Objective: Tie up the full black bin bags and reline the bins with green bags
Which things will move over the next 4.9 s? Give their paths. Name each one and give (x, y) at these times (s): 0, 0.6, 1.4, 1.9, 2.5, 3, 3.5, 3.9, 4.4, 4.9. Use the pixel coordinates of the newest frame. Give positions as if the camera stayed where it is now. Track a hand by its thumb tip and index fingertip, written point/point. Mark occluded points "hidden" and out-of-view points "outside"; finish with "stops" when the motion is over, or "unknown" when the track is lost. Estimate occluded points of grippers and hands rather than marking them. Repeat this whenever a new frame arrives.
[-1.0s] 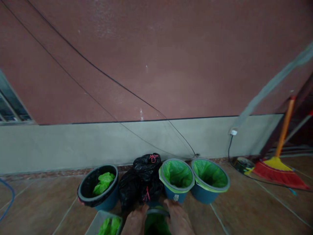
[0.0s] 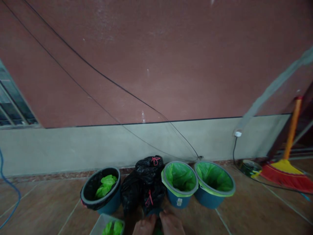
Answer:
blue bin with green liner and grey rim: (157, 226) (159, 223) (169, 231) (168, 227) (168, 222) (170, 221) (167, 222) (165, 219) (157, 215) (155, 215)
left hand: (151, 230)/(158, 223) (137, 219)/(139, 207) (140, 211)/(141, 204) (137, 219)/(140, 206) (142, 208)/(142, 207) (143, 207)/(145, 206) (139, 194)/(143, 195) (127, 194)/(136, 186) (119, 190)/(129, 180) (118, 187)/(128, 179)
right hand: (167, 223)/(159, 220) (181, 212)/(179, 204) (190, 203)/(190, 205) (190, 202)/(191, 204) (192, 204)/(192, 202) (191, 201)/(194, 204) (191, 204)/(193, 204) (190, 203)/(189, 207) (183, 206)/(179, 206) (181, 206)/(178, 205)

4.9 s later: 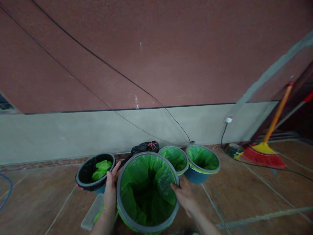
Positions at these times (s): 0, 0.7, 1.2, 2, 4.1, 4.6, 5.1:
blue bin with green liner and grey rim: (148, 192) (150, 184) (149, 184) (153, 183) (237, 202) (227, 196) (218, 190)
left hand: (109, 170)/(121, 162) (118, 171)/(123, 165) (119, 170)/(123, 165) (127, 171)/(125, 164) (219, 203)/(209, 194) unknown

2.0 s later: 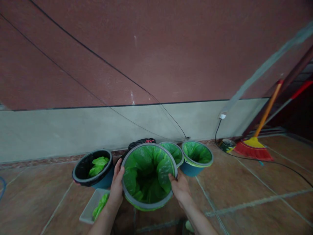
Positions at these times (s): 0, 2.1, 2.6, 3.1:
blue bin with green liner and grey rim: (149, 177) (227, 192) (219, 187) (210, 181)
left hand: (123, 165)/(121, 159) (211, 193)/(202, 186) unknown

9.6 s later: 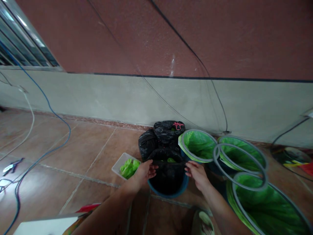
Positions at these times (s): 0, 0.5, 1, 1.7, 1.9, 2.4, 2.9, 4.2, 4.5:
black bin bag with red drawstring: (168, 174) (167, 171) (167, 168) (167, 169) (167, 169) (167, 171) (167, 174) (168, 179) (168, 181)

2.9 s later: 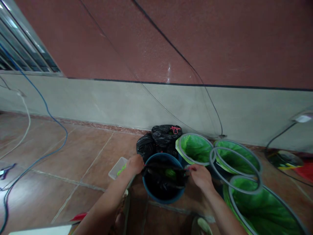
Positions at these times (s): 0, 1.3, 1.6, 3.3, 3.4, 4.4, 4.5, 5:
black bin bag with red drawstring: (165, 178) (165, 182) (165, 184) (165, 185) (165, 188) (165, 186) (166, 186) (166, 188)
left hand: (144, 163)/(144, 166) (156, 165)/(162, 154) (160, 178)/(167, 161) (167, 163)/(166, 170) (170, 172)/(170, 176) (168, 166)/(169, 180) (169, 168)/(171, 175) (165, 178)/(169, 181)
right hand: (191, 171)/(188, 171) (168, 158)/(166, 167) (168, 157)/(165, 164) (172, 162)/(172, 174) (166, 166)/(167, 177) (172, 171)/(172, 177) (174, 174)/(173, 180) (171, 166)/(165, 167)

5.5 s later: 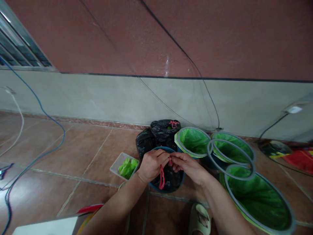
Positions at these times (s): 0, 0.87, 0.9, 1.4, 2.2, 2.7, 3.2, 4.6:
left hand: (169, 160)/(170, 159) (159, 152)/(161, 157) (160, 152)/(163, 156) (173, 168)/(172, 168) (170, 159)/(167, 161) (169, 159)/(167, 158) (165, 156)/(168, 157) (160, 157)/(164, 158)
right hand: (170, 159)/(168, 163) (180, 155)/(178, 161) (178, 154)/(178, 160) (169, 162)/(172, 168) (172, 156)/(170, 161) (172, 161)/(171, 166) (172, 155)/(167, 154) (173, 159)/(173, 164)

